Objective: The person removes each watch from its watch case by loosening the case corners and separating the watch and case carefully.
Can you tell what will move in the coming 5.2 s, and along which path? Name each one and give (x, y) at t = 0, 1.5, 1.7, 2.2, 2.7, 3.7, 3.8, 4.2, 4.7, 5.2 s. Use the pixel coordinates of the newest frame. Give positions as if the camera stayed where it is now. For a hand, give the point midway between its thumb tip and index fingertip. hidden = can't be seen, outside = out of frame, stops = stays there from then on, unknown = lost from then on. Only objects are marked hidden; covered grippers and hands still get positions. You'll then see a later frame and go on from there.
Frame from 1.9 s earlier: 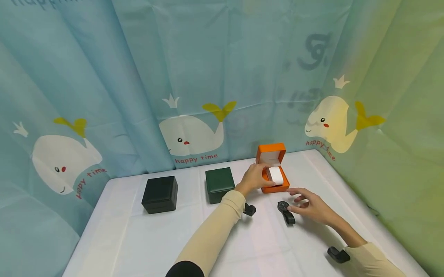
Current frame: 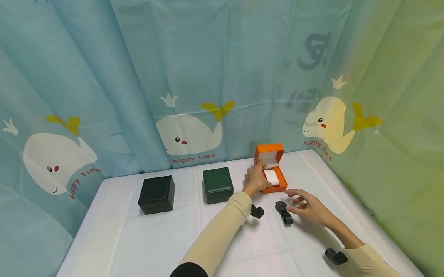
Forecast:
left hand: (270, 176) (268, 178) (267, 179) (260, 179) (253, 177) (238, 177) unknown
right hand: (287, 202) (284, 198) (283, 197) (282, 196) (278, 192) (267, 186) (265, 186) (257, 184) (247, 182) (240, 181)

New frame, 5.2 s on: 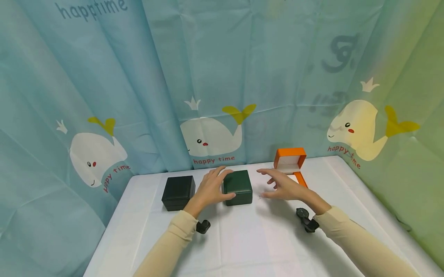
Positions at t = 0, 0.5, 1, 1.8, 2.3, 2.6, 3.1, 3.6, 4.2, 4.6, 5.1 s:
left hand: (234, 183) (230, 185) (228, 186) (226, 188) stops
right hand: (260, 184) (254, 183) (251, 183) (247, 182) (246, 183) stops

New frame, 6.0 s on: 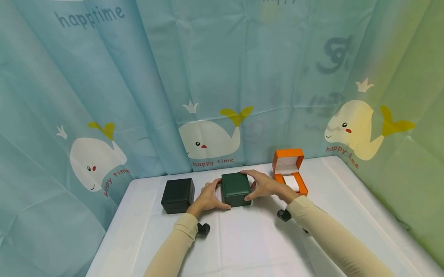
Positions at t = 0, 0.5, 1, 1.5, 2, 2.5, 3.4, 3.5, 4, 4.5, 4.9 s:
right hand: (243, 186) (243, 186) (242, 185) (242, 184) (242, 181) (242, 178) (241, 170) (241, 169) (242, 162) stops

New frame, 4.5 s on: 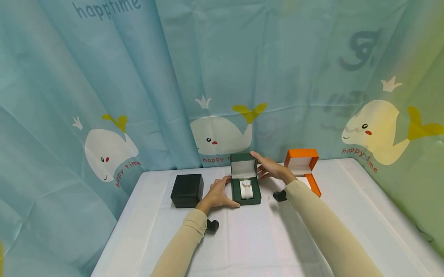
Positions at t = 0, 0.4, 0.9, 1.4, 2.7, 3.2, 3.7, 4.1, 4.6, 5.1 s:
right hand: (253, 158) (253, 159) (254, 158) (256, 158) (259, 176) (255, 182) (253, 184) stops

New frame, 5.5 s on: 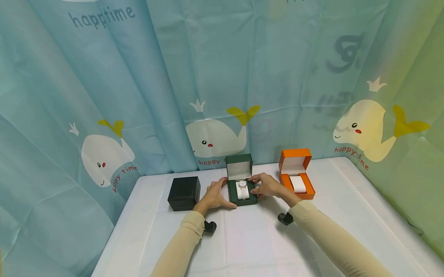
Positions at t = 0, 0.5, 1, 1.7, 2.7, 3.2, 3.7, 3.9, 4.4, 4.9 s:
left hand: (233, 192) (233, 192) (232, 192) (232, 191) (233, 188) (236, 186) (239, 186) (240, 186) stops

